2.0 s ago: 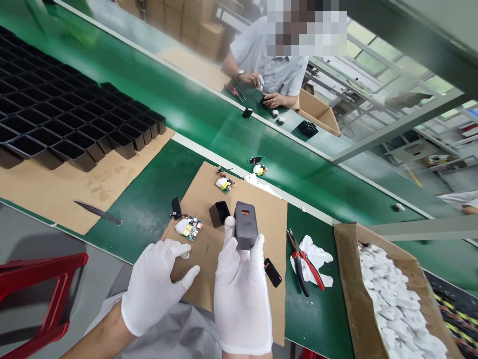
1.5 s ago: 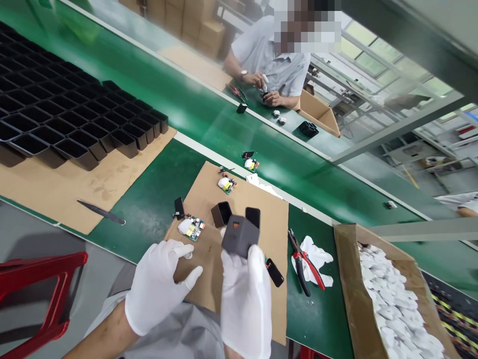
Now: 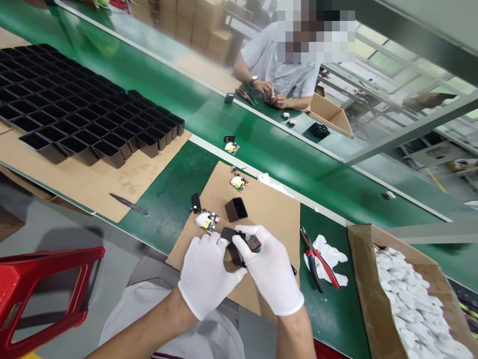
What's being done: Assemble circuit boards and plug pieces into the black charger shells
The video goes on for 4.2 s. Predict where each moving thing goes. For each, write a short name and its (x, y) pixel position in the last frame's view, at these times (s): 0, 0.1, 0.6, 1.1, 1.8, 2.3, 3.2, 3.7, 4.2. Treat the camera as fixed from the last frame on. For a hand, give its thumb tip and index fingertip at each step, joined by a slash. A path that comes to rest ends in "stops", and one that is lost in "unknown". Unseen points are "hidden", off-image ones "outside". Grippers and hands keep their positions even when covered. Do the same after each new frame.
black charger with board and plug piece: (239, 249) (238, 250) (237, 254) (233, 250) (232, 252) (232, 260) (242, 256) (251, 182) (256, 140)
left hand: (237, 258)/(227, 249) (239, 259)/(229, 246) (235, 259)/(227, 252) (228, 254)/(231, 241) (235, 252)/(235, 253) (232, 260)/(230, 262) (211, 247)/(215, 230) (242, 245)/(248, 228) (250, 151)/(254, 138)
right hand: (236, 233)/(235, 230) (243, 235)/(234, 230) (257, 255)/(248, 244) (239, 259)/(238, 248) (241, 265)/(239, 244) (236, 270)/(234, 252) (244, 264)/(245, 255) unknown

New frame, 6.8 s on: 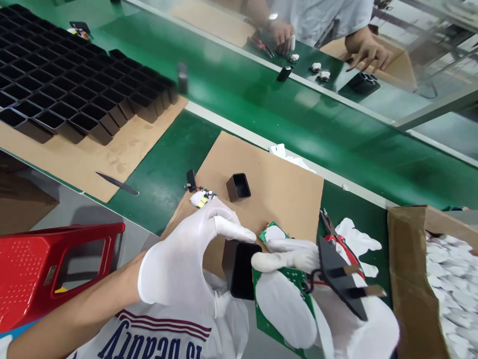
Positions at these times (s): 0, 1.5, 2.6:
black charger shell: (242, 269) (230, 264) (231, 260)
circuit board with black plug piece: (288, 294) (256, 271) (250, 264)
right hand: (269, 320)/(278, 259) (241, 298)/(259, 283) (230, 285)/(250, 249)

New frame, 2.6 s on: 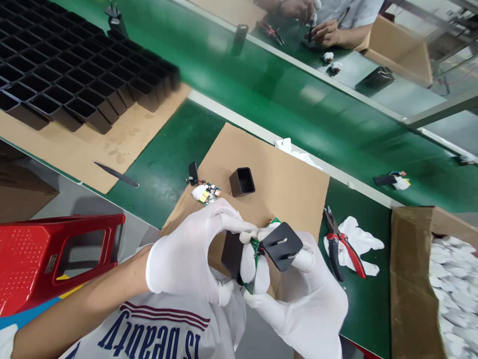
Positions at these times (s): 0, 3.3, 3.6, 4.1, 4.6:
black charger shell: (235, 257) (237, 243) (230, 238) (230, 246) (249, 253)
circuit board with black plug piece: (255, 263) (240, 243) (236, 236) (245, 240) (243, 238)
left hand: (229, 275)/(256, 236) (209, 268)/(209, 254) (218, 241)/(229, 217) (227, 241)/(227, 222) (250, 260)/(258, 231)
right hand: (234, 283)/(256, 248) (261, 276)/(262, 258) (236, 251)/(235, 232) (233, 258)/(247, 246) unknown

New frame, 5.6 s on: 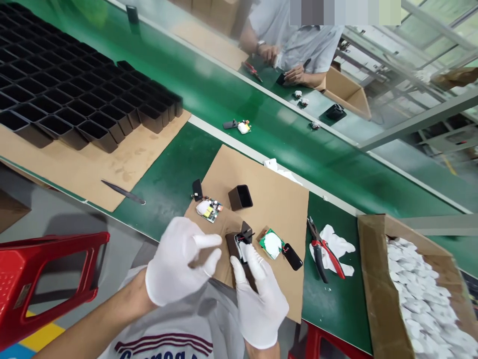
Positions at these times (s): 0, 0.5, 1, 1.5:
left hand: (213, 245)/(220, 235) (236, 258)/(242, 242) (232, 252)/(236, 238) (232, 249)/(237, 241)
right hand: (240, 258)/(247, 245) (257, 248)/(249, 224) (243, 253)/(241, 245) (242, 259)/(241, 243)

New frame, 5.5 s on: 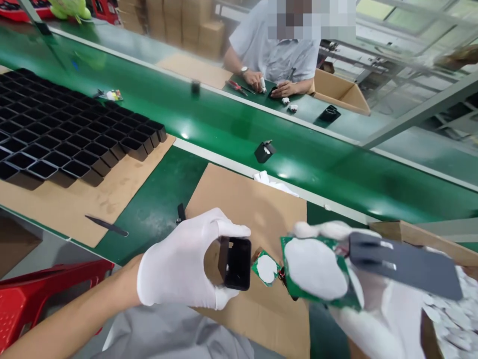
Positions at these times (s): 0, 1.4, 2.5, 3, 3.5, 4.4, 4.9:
black charger shell: (235, 263) (223, 278) (229, 272) (242, 289) (242, 282) (223, 280) (226, 280)
circuit board with black plug piece: (317, 269) (244, 288) (244, 268) hidden hidden (230, 281) (233, 283)
left hand: (235, 270)/(251, 237) (221, 291)/(239, 255) (233, 278)/(233, 252) (251, 300)/(250, 261) (255, 323)/(242, 260) (209, 292)/(219, 259) (217, 284)/(221, 261)
right hand: (335, 297)/(317, 230) (239, 326)/(249, 263) (238, 284)/(248, 285) unknown

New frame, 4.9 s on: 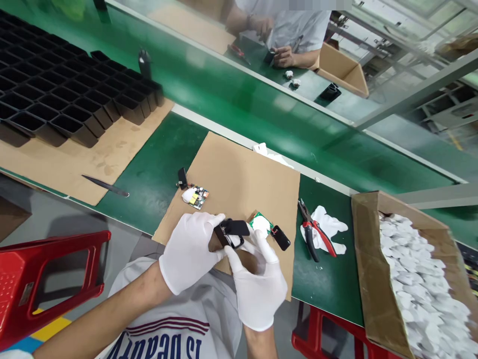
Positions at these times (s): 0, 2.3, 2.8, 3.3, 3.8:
black charger shell: (229, 235) hidden (227, 181) (259, 135) (271, 118)

